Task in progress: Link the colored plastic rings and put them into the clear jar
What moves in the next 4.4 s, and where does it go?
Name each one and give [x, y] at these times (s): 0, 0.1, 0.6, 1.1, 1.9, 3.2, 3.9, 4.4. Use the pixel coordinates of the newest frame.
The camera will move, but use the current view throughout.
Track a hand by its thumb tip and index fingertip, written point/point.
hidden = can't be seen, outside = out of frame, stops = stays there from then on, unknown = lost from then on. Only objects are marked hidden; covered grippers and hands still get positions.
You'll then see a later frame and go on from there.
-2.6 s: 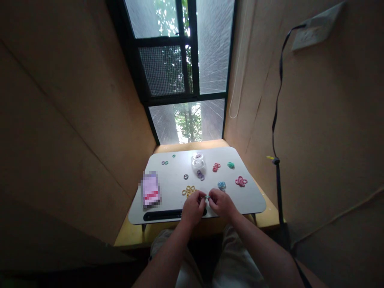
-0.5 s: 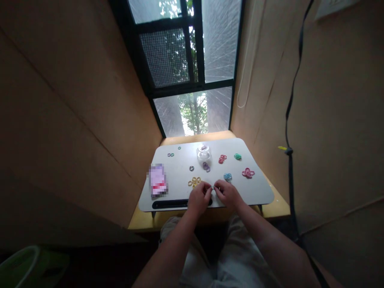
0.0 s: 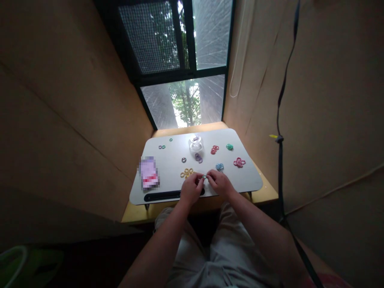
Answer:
green plastic ring: [205, 177] [204, 177] [204, 176] [205, 177] [224, 149] [231, 142] hidden hidden
left hand: [203, 178]/[203, 178] [202, 178]/[203, 178] [202, 178]/[202, 177] [203, 179]/[203, 180] [221, 147]/[221, 148] [230, 141]/[231, 143] [206, 177]/[206, 177] [204, 179]/[204, 180]

